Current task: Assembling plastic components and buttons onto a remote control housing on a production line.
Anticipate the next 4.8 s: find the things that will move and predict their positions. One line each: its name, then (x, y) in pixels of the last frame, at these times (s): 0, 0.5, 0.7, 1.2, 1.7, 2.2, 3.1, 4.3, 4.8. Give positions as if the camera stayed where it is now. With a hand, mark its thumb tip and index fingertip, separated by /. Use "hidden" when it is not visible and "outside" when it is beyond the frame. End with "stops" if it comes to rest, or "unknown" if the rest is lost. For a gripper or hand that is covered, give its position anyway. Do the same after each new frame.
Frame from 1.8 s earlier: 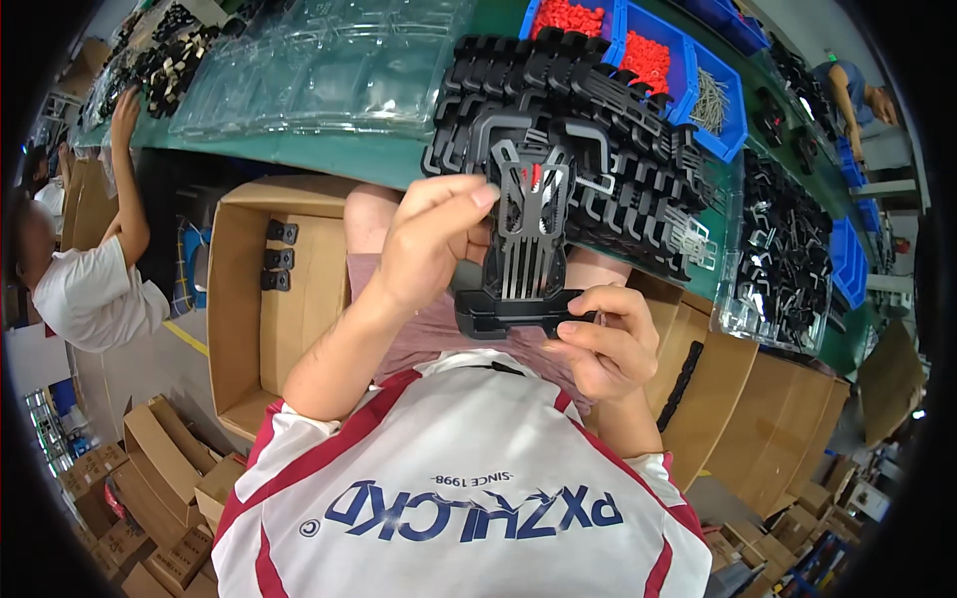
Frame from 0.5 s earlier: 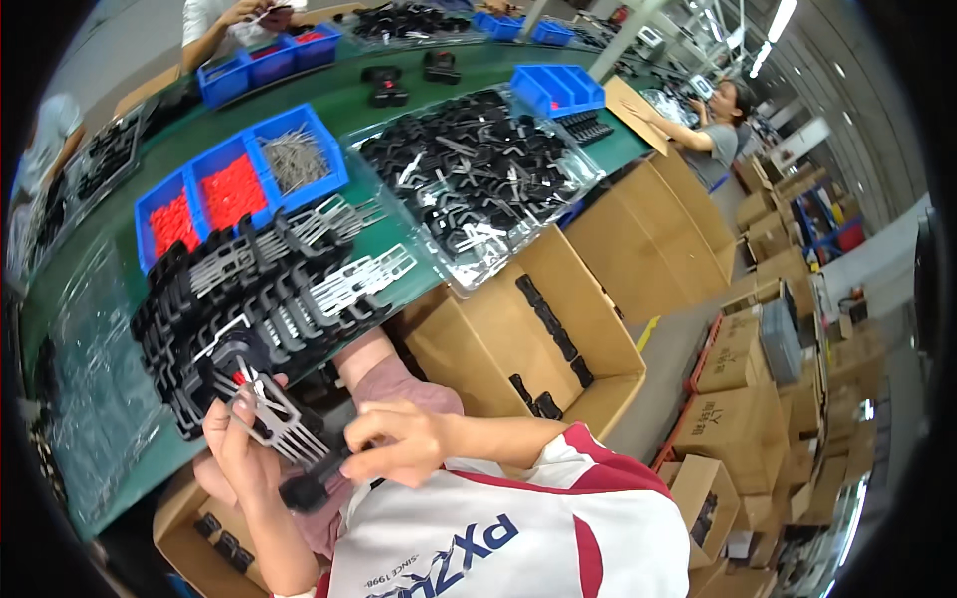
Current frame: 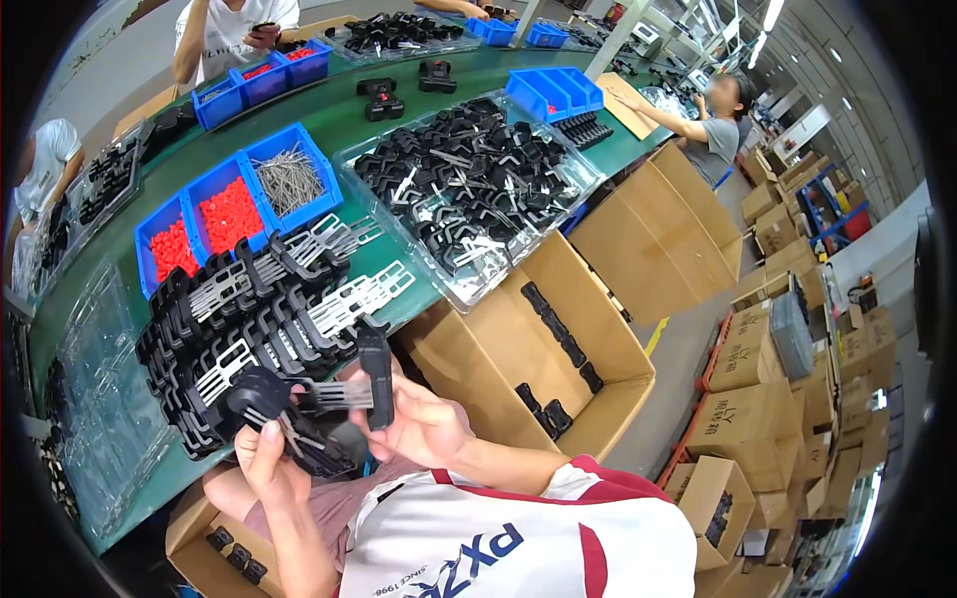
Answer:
black phone holder body with corner arms: (281, 422) (411, 428) (394, 438) (313, 483) (293, 496) (314, 494) (248, 430) (284, 448) (259, 472)
black bottom clamp with slotted metal plate: (356, 392) (425, 370) (440, 365) (429, 351) (425, 348) (439, 355) (301, 462) (321, 491) (302, 518)
left hand: (280, 429)/(274, 401) (396, 441)/(396, 432) (389, 448)/(390, 440) (308, 487)/(308, 486) (291, 495)/(289, 492) (305, 493)/(304, 487) (241, 439)/(258, 440) (310, 496)/(270, 442) (292, 518)/(184, 466)
right hand: (396, 419)/(362, 373) (412, 388)/(421, 349) (432, 357)/(436, 349) (426, 337)/(428, 338) (427, 335)/(430, 338) (447, 356)/(464, 346) (338, 504)/(327, 511) (309, 465)/(262, 386) (285, 494)/(230, 402)

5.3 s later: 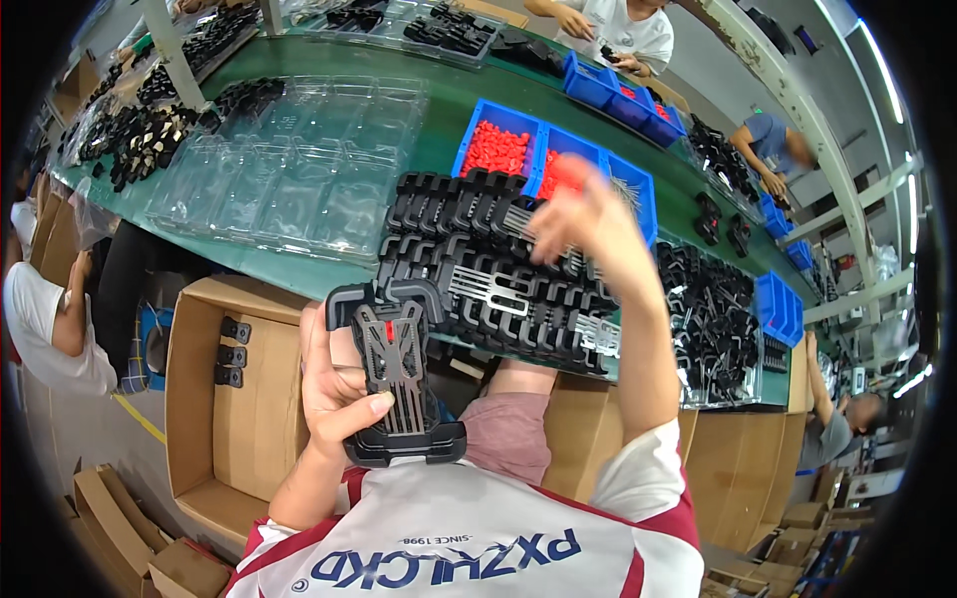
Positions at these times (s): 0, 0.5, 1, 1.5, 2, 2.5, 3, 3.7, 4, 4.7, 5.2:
black phone holder body with corner arms: (392, 347) (385, 362) (399, 357) (452, 360) (482, 369) (480, 370) (471, 368) (450, 380) (430, 398) (425, 382) (445, 393)
black bottom clamp with slotted metal plate: (402, 411) (396, 422) (411, 415) (456, 424) (477, 436) (476, 437) (474, 438) (453, 448) (433, 463) (430, 445) (446, 452)
small red gear: hidden hidden hidden (592, 285) (466, 385) (462, 397) (458, 394) (434, 408) (413, 427) (411, 407) (430, 421)
small red gear: hidden hidden hidden hidden hidden hidden hidden hidden hidden (582, 188) (553, 278)
left hand: (385, 402)/(325, 300) (374, 415)/(316, 319) (388, 410)/(335, 316) (425, 415)/(379, 311) (454, 425)/(419, 321) (457, 428)/(419, 323) (452, 424)/(412, 333) (433, 438)/(379, 332) (412, 452)/(348, 345) (412, 431)/(349, 328) (427, 441)/(371, 340)
right hand: (556, 225)/(549, 177) (557, 180)/(552, 182) (586, 169)/(585, 171) (588, 286)/(584, 275) (474, 389)/(479, 378) (471, 402)/(475, 392) (467, 395)/(472, 389) (586, 154)/(583, 141) (561, 175)/(559, 173) (578, 198)/(568, 183) (534, 414)/(521, 395)

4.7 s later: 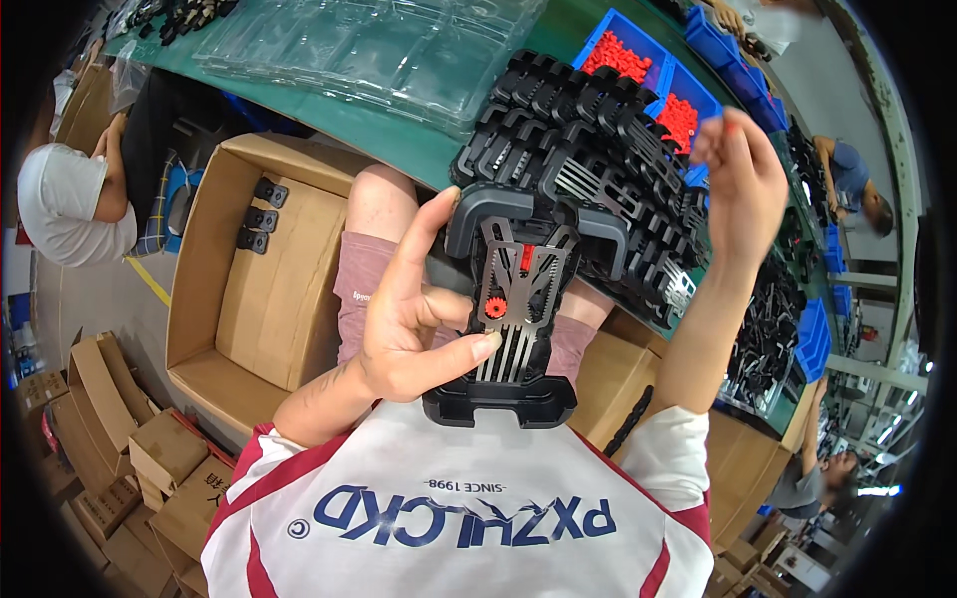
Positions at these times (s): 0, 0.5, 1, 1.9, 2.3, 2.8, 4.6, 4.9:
black phone holder body with corner arms: (522, 280) (545, 300) (536, 279) (534, 288) (539, 307) (522, 293) (544, 228) (546, 232)
black bottom clamp with slotted metal plate: (507, 362) (525, 376) (518, 358) (516, 369) (528, 377) (514, 368) (532, 313) (530, 318)
small red gear: (495, 308) (516, 331) (511, 304) (509, 310) (513, 334) (497, 320) (522, 253) (527, 257)
small red gear: (731, 129) (695, 206) (627, 312) (550, 317) (543, 321) (535, 324) (557, 254) (559, 259)
thin metal spring: hidden hidden hidden hidden hidden hidden (559, 323) (535, 311)
left hand: (485, 338)/(440, 188) (498, 355)/(472, 208) (497, 337)/(461, 195) (496, 337)/(463, 197) (499, 342)/(478, 199) (483, 352)/(446, 210) (514, 290)/(472, 162) (518, 292)/(478, 168)
right hand: (726, 136)/(717, 118) (674, 355)/(660, 327) (615, 326)/(632, 307) (539, 336)/(556, 312) (551, 340)/(568, 338) (738, 183)/(736, 186) (575, 320)/(594, 284) (549, 311)/(569, 287)

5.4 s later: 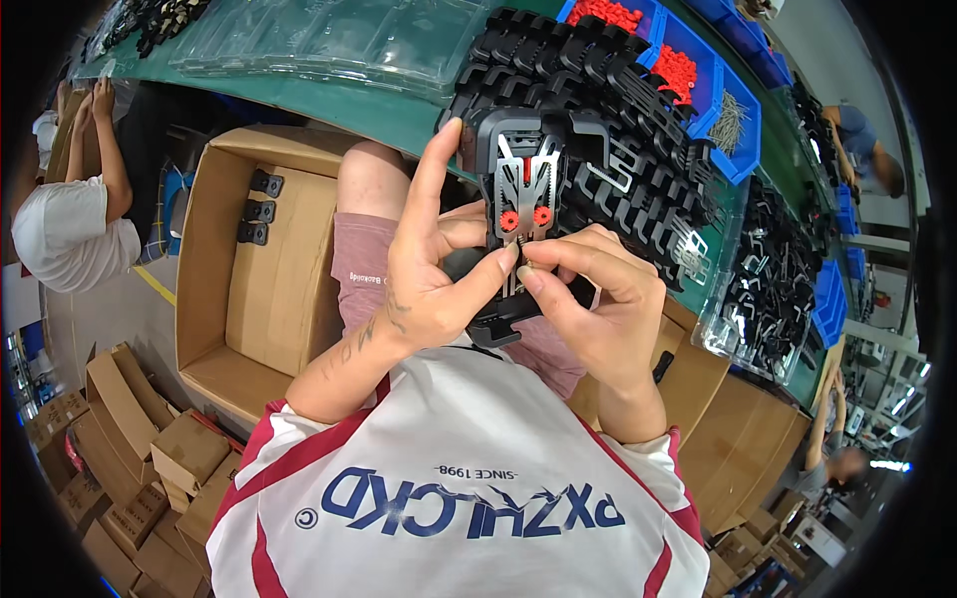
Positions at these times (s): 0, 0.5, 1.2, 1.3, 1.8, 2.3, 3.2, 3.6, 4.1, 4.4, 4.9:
black phone holder body with corner arms: (526, 188) (532, 202) (532, 196) (534, 195) (532, 194) (529, 199) (576, 250) (605, 265) (612, 264) (614, 241) (574, 228)
black bottom clamp with slotted metal plate: (514, 292) (523, 296) (528, 286) (528, 287) (524, 286) (523, 293) (554, 315) (591, 325) (609, 322) (626, 299) (610, 274)
small red gear: (508, 221) (509, 230) (512, 222) (513, 223) (513, 221) (511, 227) (560, 261) (594, 278) (601, 281) (605, 264) (575, 255)
small red gear: (543, 217) (551, 233) (549, 220) (551, 221) (548, 218) (545, 224) (575, 270) (606, 282) (618, 279) (626, 255) (599, 233)
thin metal spring: (517, 265) (522, 284) (527, 273) (529, 272) (528, 269) (527, 271) (553, 304) (590, 316) (606, 316) (618, 297) (600, 269)
thin metal spring: hidden hidden (575, 267) (556, 275) (548, 262) (538, 270) (560, 307) (596, 317) (613, 314) (626, 293) (607, 262)
flat black cover plate: hidden hidden hidden hidden hidden hidden hidden (569, 396) (635, 378) (638, 370) (705, 335)
left hand: (500, 258)/(459, 134) (495, 268)/(446, 131) (502, 262)/(448, 132) (504, 265)/(452, 133) (501, 266)/(457, 133) (497, 262)/(443, 134) (551, 286)/(563, 196) (585, 305)/(606, 241) (600, 309)/(610, 261) (604, 292)/(613, 257) (579, 272)/(578, 250)
right hand: (531, 282)/(531, 261) (557, 278)/(575, 235) (569, 286)/(602, 234) (559, 282)/(580, 244) (548, 283)/(554, 257) (545, 288)/(542, 258) (637, 375)/(639, 370) (565, 399)/(571, 401) (636, 388)/(633, 382) (642, 388)/(639, 356) (672, 361)/(726, 289)

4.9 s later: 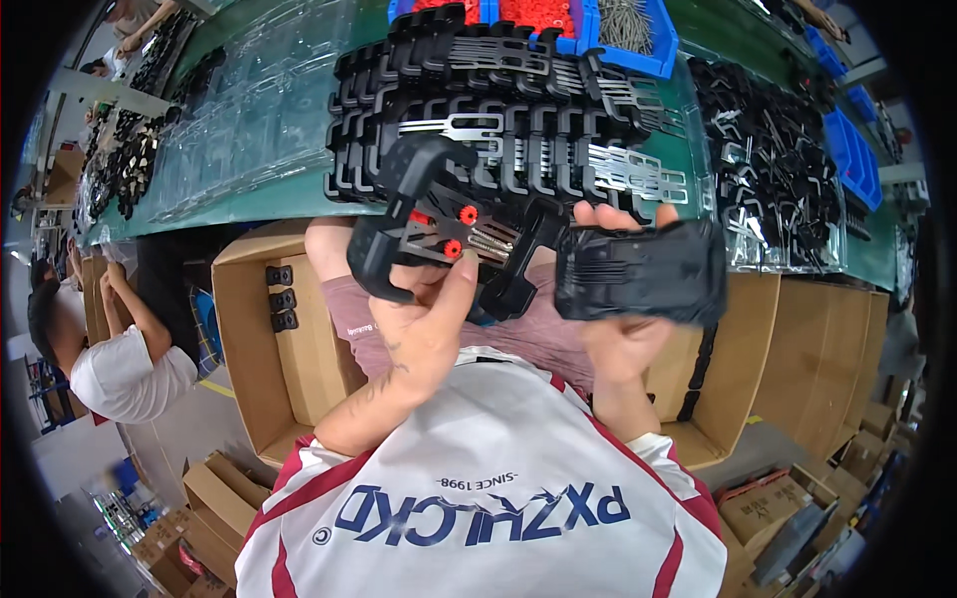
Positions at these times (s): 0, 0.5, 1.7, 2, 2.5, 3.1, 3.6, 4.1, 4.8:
black phone holder body with corner arms: (437, 224) (468, 285) (450, 252) (457, 245) (499, 287) (491, 280) (408, 262) (304, 229) (647, 11)
black bottom clamp with slotted metal plate: (502, 250) (448, 334) (462, 352) (463, 350) hidden hidden (399, 391) (371, 317) (709, 39)
flat black cover plate: (640, 272) (556, 307) (451, 269) (459, 262) (486, 282) (473, 271) hidden hidden hidden
left hand: (466, 263)/(451, 243) (471, 304)/(459, 267) (439, 291)/(435, 238) (443, 286)/(443, 238) (474, 295)/(465, 255) (478, 292)/(457, 233) (455, 310)/(385, 177) (329, 239)/(255, 182) (421, 271)/(368, 138)
right hand: (599, 320)/(653, 202) (489, 317)/(554, 220) (467, 294)/(494, 292) (470, 295)/(497, 294) (468, 303)/(492, 257) (455, 300)/(485, 261) (422, 268)/(448, 125) (349, 363)/(360, 211) (726, 39)/(716, 23)

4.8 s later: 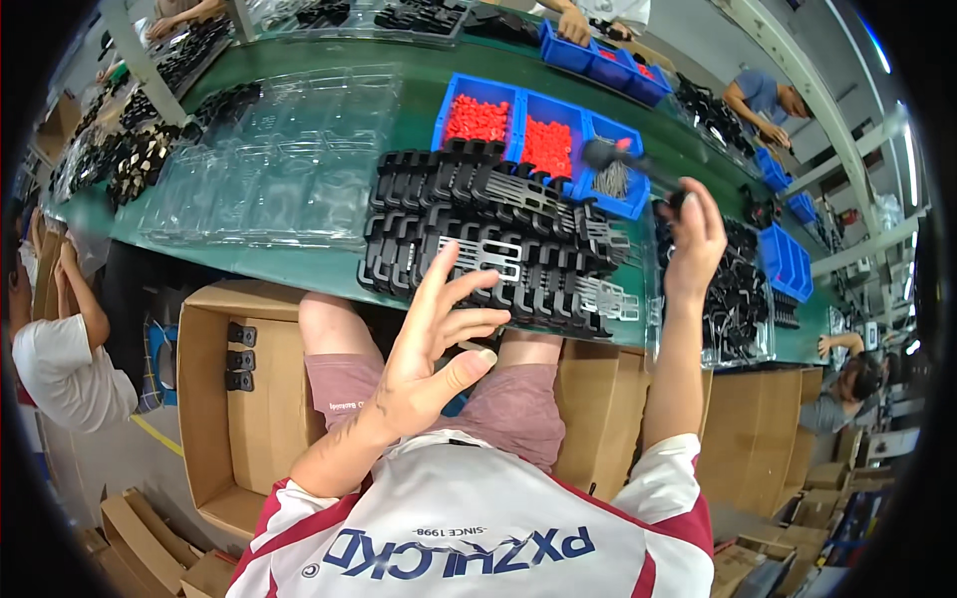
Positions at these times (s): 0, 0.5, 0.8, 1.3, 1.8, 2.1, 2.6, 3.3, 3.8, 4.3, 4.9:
black phone holder body with corner arms: (631, 164) (688, 149) stops
red push button: hidden hidden hidden hidden (551, 115) (566, 189) (387, 345) (490, 334) (502, 337) (496, 342) (485, 346)
black plastic housing plate: hidden hidden hidden (337, 411) (338, 402) (274, 383) (381, 363) (481, 354) (491, 361) (483, 365) (472, 371)
black corner arm with metal rack: hidden hidden hidden hidden hidden hidden hidden hidden (709, 331) (547, 324) (514, 342)
left hand: (484, 358)/(444, 249) (363, 387)/(362, 337) (312, 365)/(306, 345) (292, 417)/(291, 415) (338, 402)/(342, 411) (255, 380)/(270, 371) (392, 382)/(378, 332) (485, 360)/(489, 328) (478, 360)/(495, 336) (464, 355)/(488, 335) (443, 351)/(476, 338)
right hand: (688, 200)/(683, 183) (584, 110)/(587, 106) (517, 123)/(528, 114) (517, 92)/(527, 91) (577, 126)/(549, 109) (566, 195)/(560, 180) (389, 354)/(389, 342) (678, 330)/(673, 314) (705, 330)/(709, 316) (565, 327)/(560, 302) (541, 336)/(531, 300)

